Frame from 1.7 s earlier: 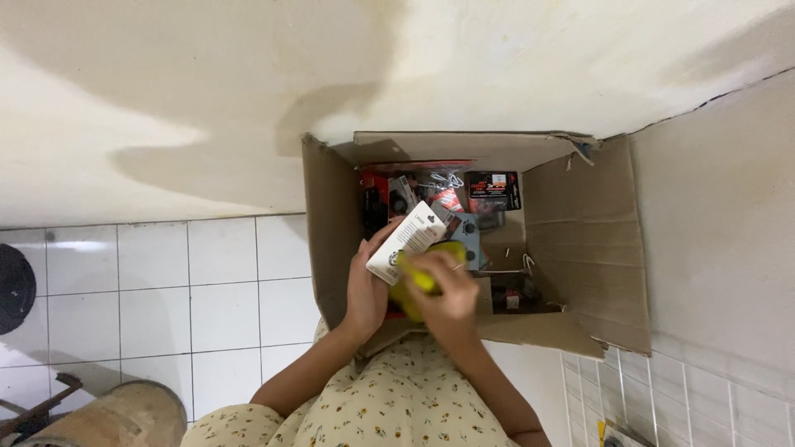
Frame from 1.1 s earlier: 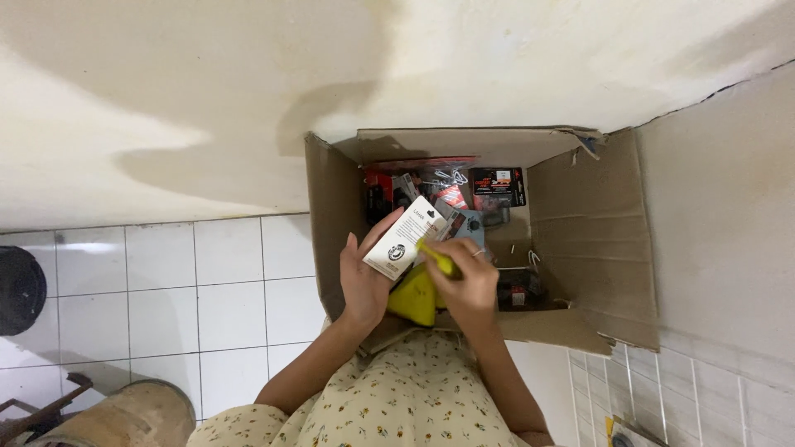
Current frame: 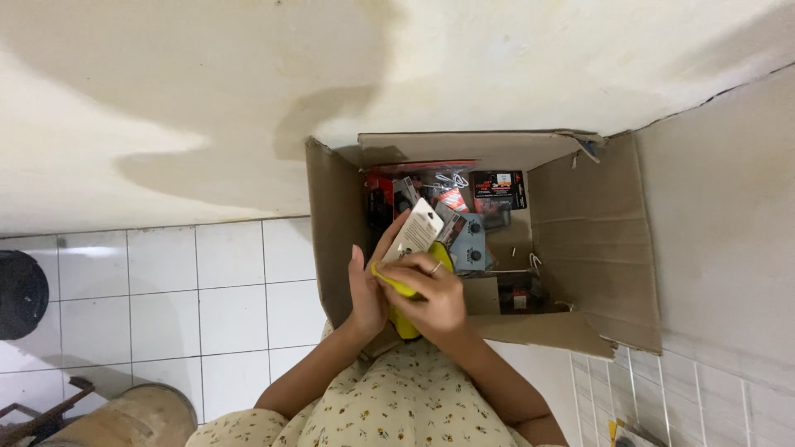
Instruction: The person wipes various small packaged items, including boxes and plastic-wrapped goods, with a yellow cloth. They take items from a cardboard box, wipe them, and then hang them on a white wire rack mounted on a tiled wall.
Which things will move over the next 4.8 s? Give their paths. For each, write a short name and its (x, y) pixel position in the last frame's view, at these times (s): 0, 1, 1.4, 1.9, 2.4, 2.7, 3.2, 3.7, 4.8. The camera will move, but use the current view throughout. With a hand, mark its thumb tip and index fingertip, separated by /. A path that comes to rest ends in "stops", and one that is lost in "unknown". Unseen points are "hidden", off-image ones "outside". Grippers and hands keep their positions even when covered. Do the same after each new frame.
white carded bearing package: (411, 238) (401, 256) (403, 238) (405, 236) (418, 250) (411, 251) (416, 259) (410, 257) (400, 245)
yellow cloth: (412, 286) (450, 258) (430, 282) (408, 293) (425, 279) (425, 287) (445, 270) (416, 293) (431, 289)
left hand: (353, 248)/(405, 217) (357, 243)/(406, 227) (352, 242)/(395, 218) (345, 243)/(395, 212) (377, 251)/(408, 229) (375, 248)/(399, 229) (397, 266)/(414, 241) (376, 246)/(415, 238) (365, 237)/(390, 226)
right hand: (392, 276)/(387, 263) (432, 241)/(435, 227) (413, 270)/(410, 256) (389, 288)/(388, 273) (418, 264)/(419, 248) (424, 267)/(423, 249) (437, 238)/(439, 231) (413, 268)/(412, 259) (433, 260)/(439, 248)

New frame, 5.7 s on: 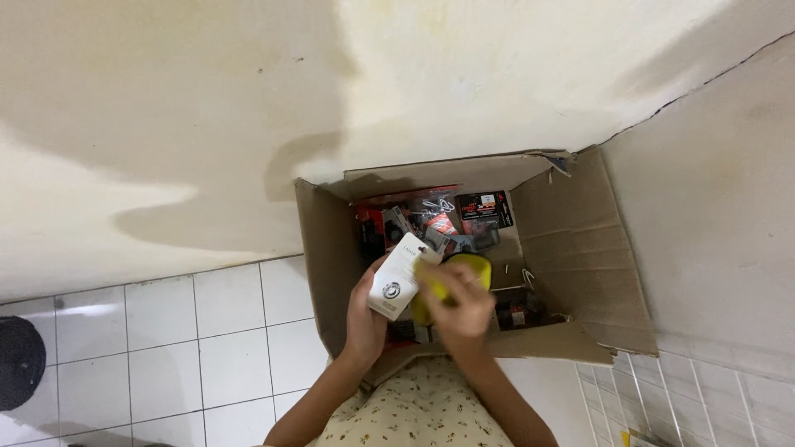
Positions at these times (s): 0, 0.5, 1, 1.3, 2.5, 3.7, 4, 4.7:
white carded bearing package: (401, 276) (418, 274) (379, 254) (379, 251) (400, 272) (394, 274) (399, 259) (382, 249)
yellow cloth: (450, 281) (420, 302) (437, 278) (459, 282) (459, 268) (418, 279) (409, 297) (425, 288)
left hand: (367, 272)/(394, 256) (365, 270)/(413, 254) (358, 262)/(366, 228) (339, 249)/(378, 223) (389, 272)/(386, 241) (392, 285)/(389, 249) (373, 273)/(381, 234) (371, 265)/(367, 236)
right hand: (427, 271)/(427, 262) (385, 302)/(385, 293) (448, 266)/(448, 257) (512, 261)/(515, 255) (431, 268)/(426, 252) (410, 253)/(411, 239) (418, 277)/(406, 256) (411, 294)/(404, 283)

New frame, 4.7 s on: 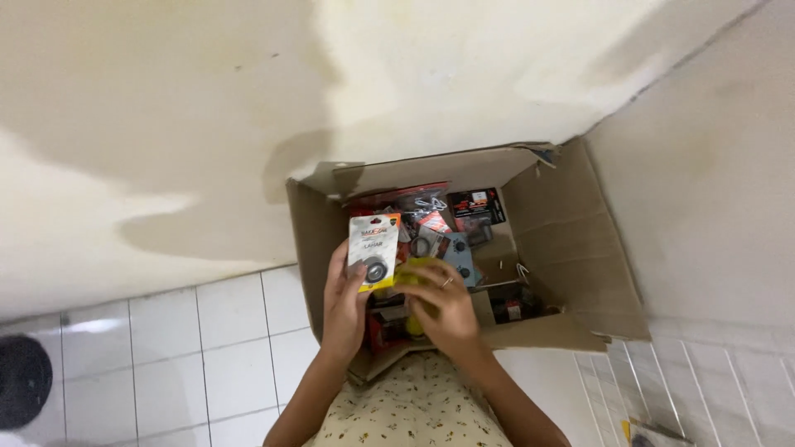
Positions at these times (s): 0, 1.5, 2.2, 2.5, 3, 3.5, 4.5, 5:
white carded bearing package: (373, 252) outside outside outside outside outside hidden hidden
yellow cloth: (416, 288) (556, 439) (556, 439) (556, 439) (556, 439) (556, 439) (456, 289) (530, 259)
left hand: (362, 268)/(357, 240) outside outside outside (685, 406)/(694, 407) (422, 328)/(438, 328) (423, 319)/(436, 319) (401, 311)/(421, 310)
right hand: (402, 294)/(395, 284) outside outside outside (635, 436)/(637, 430) (572, 410)/(564, 408) (475, 291)/(455, 280) (498, 259)/(503, 243)

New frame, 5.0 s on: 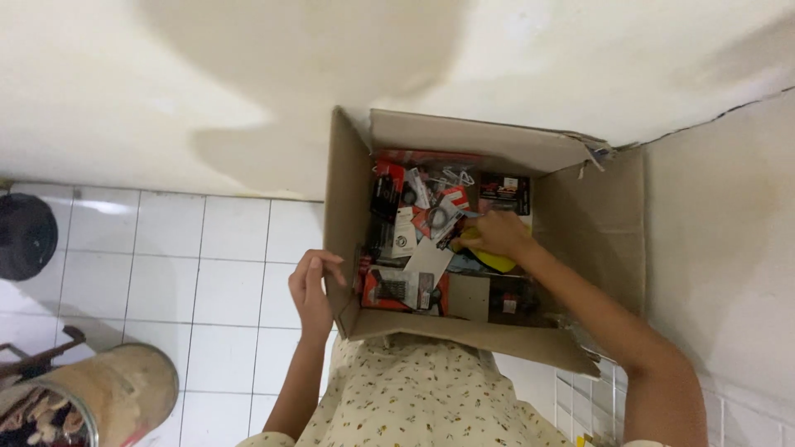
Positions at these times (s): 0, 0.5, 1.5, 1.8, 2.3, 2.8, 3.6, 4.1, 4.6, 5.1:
yellow cloth: (488, 252) (495, 247) (443, 297) (439, 294) (422, 273) (489, 253) (442, 286) (415, 314) (424, 299) (432, 289)
clear plastic pack of metal parts with red label: hidden hidden hidden hidden (383, 262) (422, 212) (397, 272) (398, 266) (395, 285) (398, 293)
left hand: (316, 257)/(340, 263) (320, 248)/(344, 259) (332, 253)/(355, 265) (329, 251)/(352, 263) (327, 250)/(349, 262) (369, 248)/(379, 244) (358, 243)/(396, 229) (375, 251)/(405, 236) (380, 248)/(400, 272) (386, 253)/(391, 288)
right hand: (456, 243)/(470, 229) (466, 234)/(457, 217) (407, 288)/(415, 269) (406, 291)/(404, 274) (388, 281)/(375, 254) (448, 238)/(463, 238) (428, 263)/(437, 252) (400, 288)/(391, 276) (411, 270)/(430, 276) (420, 277)/(429, 295)

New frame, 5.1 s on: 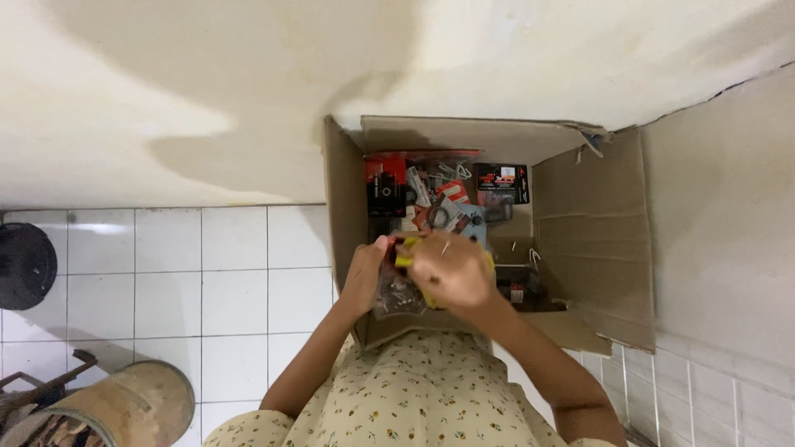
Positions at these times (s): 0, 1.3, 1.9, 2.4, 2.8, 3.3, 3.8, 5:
yellow cloth: (429, 263) (450, 254) (492, 247) (428, 241) (434, 233) (411, 245) (420, 270) (411, 279)
clear plastic pack of metal parts with red label: (397, 276) (389, 254) (387, 248) (395, 249) (397, 236) (396, 222) (395, 225) (396, 211)
left hand: (380, 236)/(390, 272) (345, 224)/(376, 232) (344, 216)/(380, 217) (351, 223)/(389, 241) (355, 229)/(390, 202) (356, 220)/(389, 195) (346, 226)/(376, 207) (352, 221)/(377, 202)
right hand: (416, 254)/(428, 271) (465, 247)/(471, 250) (498, 252)/(515, 224) (425, 262)/(419, 232) (433, 236)/(424, 197) (396, 262)/(375, 240) (424, 273)/(398, 251) (419, 291)/(409, 251)

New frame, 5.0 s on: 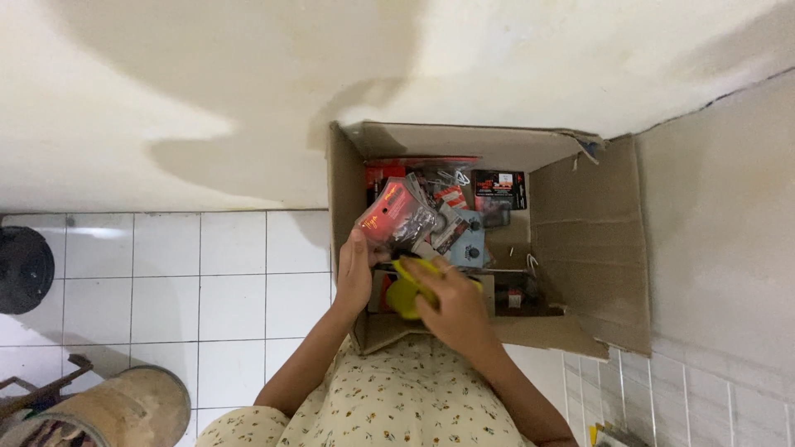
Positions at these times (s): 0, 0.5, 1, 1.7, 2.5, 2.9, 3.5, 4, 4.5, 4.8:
yellow cloth: (412, 287) (418, 295) (436, 276) (418, 294) (417, 275) (402, 277) (405, 288) (433, 272) (439, 282) (426, 285)
clear plastic pack of metal parts with red label: (397, 219) (386, 227) (398, 249) (393, 228) (407, 231) (415, 224) (420, 233) (388, 232) (406, 249) (397, 260)
left hand: (353, 229)/(379, 209) (337, 222)/(363, 196) (364, 225)/(390, 223) (346, 219)/(372, 213) (368, 227)/(391, 200) (374, 232)/(389, 200) (362, 231)/(390, 209) (354, 230)/(360, 207) (358, 235)/(372, 220) (379, 238)/(386, 211)
right hand: (420, 298)/(410, 259) (417, 293)/(394, 271) (442, 279)/(424, 250) (430, 300)/(407, 252) (424, 274)/(431, 225) (403, 287)/(392, 236) (410, 289)/(391, 236) (434, 281)/(428, 237) (436, 273)/(439, 237) (414, 291)/(417, 267)

